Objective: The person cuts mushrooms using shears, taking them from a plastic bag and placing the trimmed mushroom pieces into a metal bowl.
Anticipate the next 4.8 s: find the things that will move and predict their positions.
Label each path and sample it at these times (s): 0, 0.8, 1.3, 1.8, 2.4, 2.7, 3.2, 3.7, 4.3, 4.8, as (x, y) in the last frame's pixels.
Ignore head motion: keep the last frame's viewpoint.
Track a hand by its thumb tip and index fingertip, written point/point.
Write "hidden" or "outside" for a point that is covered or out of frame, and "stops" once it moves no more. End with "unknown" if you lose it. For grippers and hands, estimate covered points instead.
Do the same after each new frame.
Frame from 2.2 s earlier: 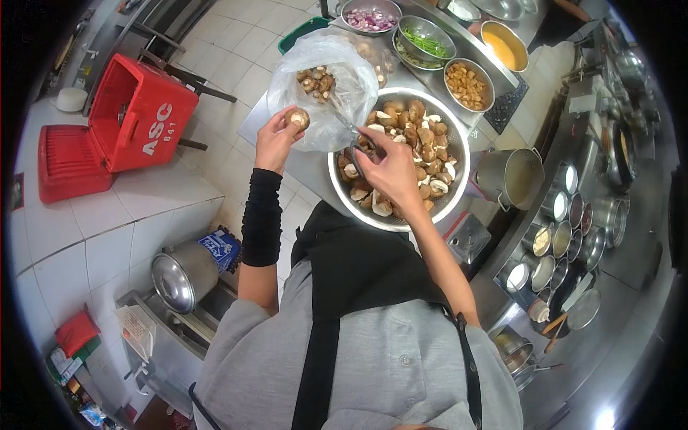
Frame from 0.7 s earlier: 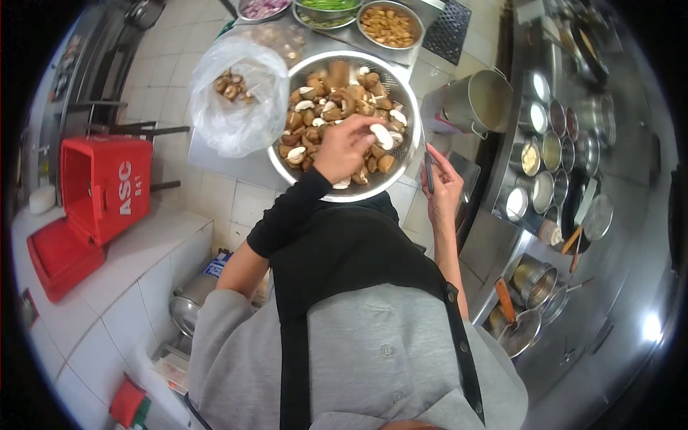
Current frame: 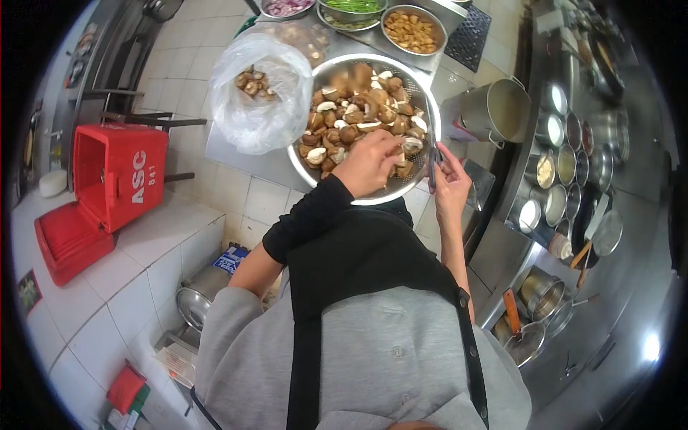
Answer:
kitchen shears: (432, 154) (430, 149) (405, 129) (382, 129) (314, 139) (296, 131) (297, 120) (294, 122) (358, 150) (387, 170)
brown shiitake mushroom: hidden hidden hidden hidden (256, 102) (250, 107) (251, 108) (251, 115) (322, 123) (335, 152)
left hand: (396, 159)/(402, 143) (269, 97)/(251, 83) (258, 101)/(256, 83) (266, 86)/(257, 75) (249, 108)/(245, 93) (238, 115)/(238, 97) (235, 110)/(248, 101) (246, 120)/(252, 112) (315, 133)/(323, 123) (330, 151)/(333, 135)
right hand: (431, 162)/(438, 145) (429, 163)/(437, 140) (409, 154)/(415, 129) (387, 154)/(390, 127) (329, 165)/(326, 131) (313, 152)/(305, 121) (318, 137)/(306, 112) (307, 135)/(300, 115) (370, 166)/(363, 143) (397, 183)/(390, 165)

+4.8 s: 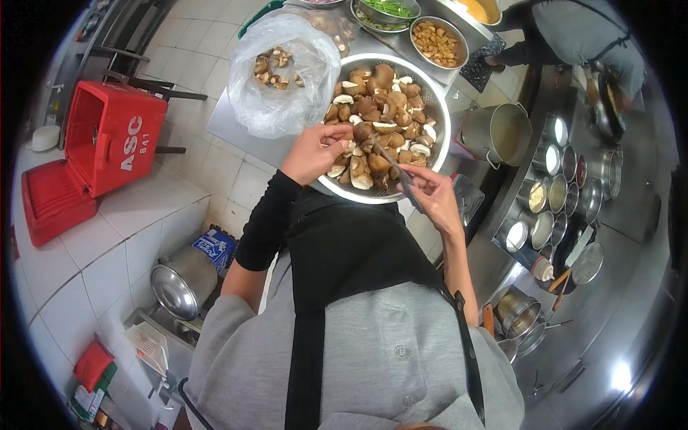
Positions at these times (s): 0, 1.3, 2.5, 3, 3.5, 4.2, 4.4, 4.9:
kitchen shears: (398, 172) (368, 130) (312, 108) (367, 143) (415, 182) (398, 141) (370, 127) (350, 111)
brown shiitake mushroom: hidden hidden (276, 89) (335, 106) (365, 140) hidden hidden hidden
left hand: (344, 143)/(349, 129) (277, 63)/(278, 54) (266, 93)/(270, 89) (325, 109)/(331, 101) (364, 146)/(369, 131) (281, 86)/(277, 70) (279, 84)/(275, 80) (259, 85)/(264, 70)
right hand: (406, 186)/(401, 167) (380, 160)/(381, 132) (324, 124)/(323, 104) (376, 166)/(373, 141) (419, 192)/(417, 174) (403, 164)/(405, 135) (379, 151)/(378, 122) (352, 121)/(348, 95)

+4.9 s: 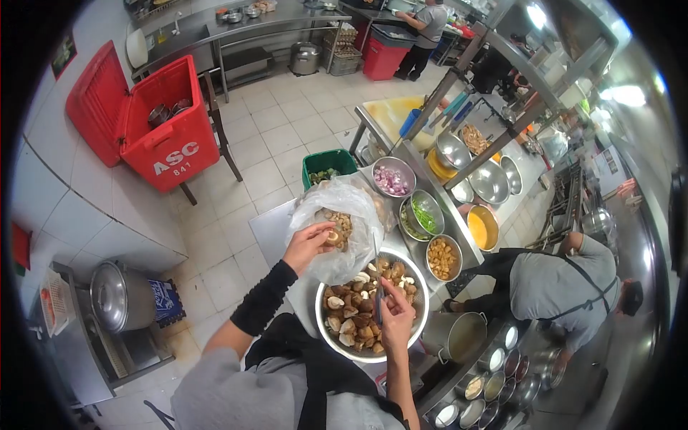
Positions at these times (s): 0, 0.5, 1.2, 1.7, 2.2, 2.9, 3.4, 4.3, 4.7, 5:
kitchen shears: (378, 292) (354, 272) (348, 269) (370, 306) (378, 333) (418, 344) (403, 325) (355, 281) (358, 285) (374, 317)
brown shiitake mushroom: (333, 235) (329, 227) (326, 242) (357, 269) (371, 303) hidden hidden hidden hidden hidden
brown shiitake mushroom: hidden hidden hidden hidden hidden hidden hidden (335, 246) (324, 243) (367, 284)
left hand: (326, 234)/(334, 226) (323, 229)/(327, 221) (320, 238)/(324, 237) (355, 275)/(357, 269) (371, 306)/(375, 303) (330, 233)/(332, 224) (328, 224)/(333, 215) (330, 252)/(331, 239) (320, 243)/(321, 236) (362, 287)/(368, 280)
right hand: (377, 299)/(382, 281) (356, 292)/(363, 272) (356, 285)/(357, 267) (368, 322)/(374, 306) (378, 349)/(380, 336) (412, 352)/(419, 340) (397, 345)/(406, 329) (357, 301)/(365, 280) (357, 303)/(363, 289) (371, 334)/(378, 319)

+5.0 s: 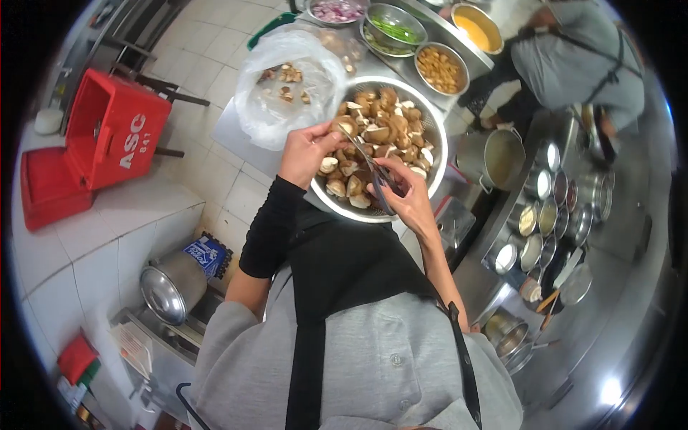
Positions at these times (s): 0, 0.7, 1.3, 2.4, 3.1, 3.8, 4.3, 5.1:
kitchen shears: (371, 166) (413, 207) (432, 194) (436, 174) (351, 149) (315, 146) (302, 135) (334, 151)
translucent white plastic bag: (290, 87) (290, 87) (290, 87) (285, 89) (277, 98) stops
brown shiitake mushroom: (344, 128) (372, 165) hidden hidden hidden hidden hidden hidden
brown shiitake mushroom: hidden hidden hidden (288, 103) (277, 116) (269, 110) (266, 109) (284, 119)
left hand: (338, 134)/(344, 123) (371, 168)/(377, 154) (388, 146)/(397, 131) (259, 72)/(246, 51) (278, 120)/(282, 107) (260, 101)/(269, 101) (254, 111)/(264, 106) (282, 122)/(286, 112)
right hand: (374, 189)/(377, 166) (413, 216)/(416, 197) (426, 207)/(436, 192) (430, 186)/(443, 169) (363, 179)/(367, 149) (328, 171)/(328, 140) (315, 161)/(315, 133) (342, 177)/(344, 153)

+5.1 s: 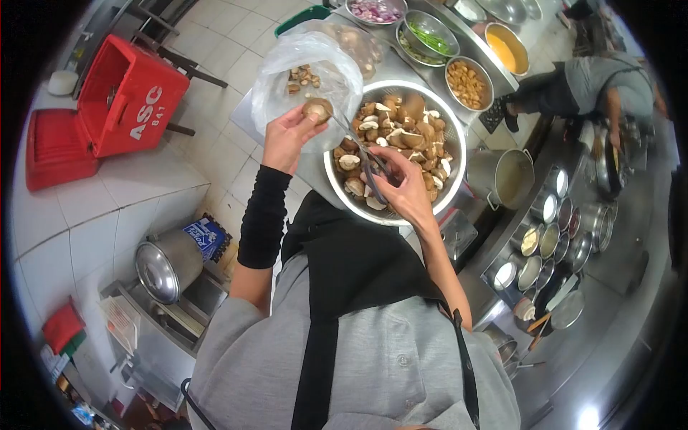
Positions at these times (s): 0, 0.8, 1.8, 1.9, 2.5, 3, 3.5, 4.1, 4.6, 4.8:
kitchen shears: (362, 149) (395, 183) (358, 147) (349, 140) (339, 135) (386, 164) (408, 170) (462, 190) (462, 194) (457, 193)
brown shiitake mushroom: (317, 111) (370, 142) hidden hidden hidden hidden hidden hidden hidden hidden
brown shiitake mushroom: hidden hidden (307, 89) (308, 98) (304, 109) (362, 121) (375, 125) hidden hidden hidden
left hand: (314, 113)/(318, 103) (369, 142)/(373, 139) (300, 91)/(303, 82) (298, 101)/(303, 92) (299, 112)/(297, 104) (357, 125)/(360, 117) (372, 130)/(375, 117) (357, 94)/(360, 97) (293, 74)/(298, 52) (309, 78)/(303, 52)
right hand: (368, 177)/(371, 153) (400, 197)/(402, 179) (366, 174)/(370, 147) (357, 169)/(361, 141) (351, 158)/(350, 135) (386, 186)/(392, 166) (412, 193)/(413, 179) (454, 208)/(462, 195) stops

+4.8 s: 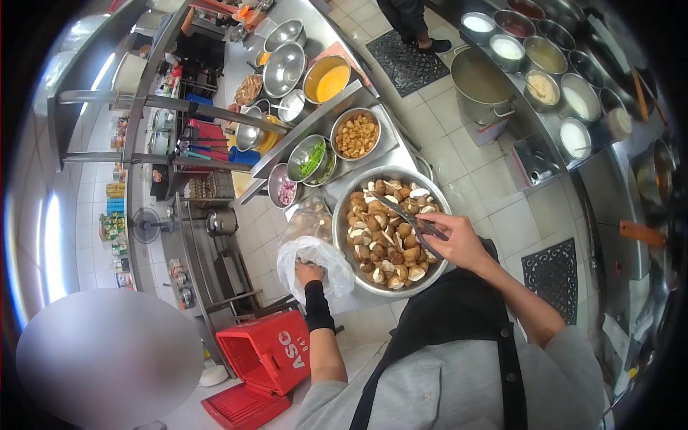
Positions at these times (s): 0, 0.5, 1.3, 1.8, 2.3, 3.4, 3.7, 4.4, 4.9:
kitchen shears: (412, 221) (400, 224) (375, 235) (371, 241) (376, 238) (333, 295) (336, 289) (388, 265) (413, 253)
brown shiitake mushroom: hidden hidden hidden hidden (311, 274) (313, 289) (317, 286) (357, 262) (369, 262)
left hand: (317, 261)/(299, 255) (325, 268)/(305, 260) (328, 263)/(321, 261) (318, 268)/(308, 263) (320, 276)/(307, 273) (310, 297)/(312, 289) (314, 296)/(317, 289) (357, 270)/(359, 260) (372, 267)/(362, 255)
right hand: (423, 236)/(420, 216) (412, 240)/(409, 222) (391, 247)/(380, 231) (385, 253)/(375, 237) (387, 248)/(377, 233) (348, 300)/(336, 286) (348, 294)/(337, 282) (405, 275)/(395, 260) (419, 259)/(411, 245)

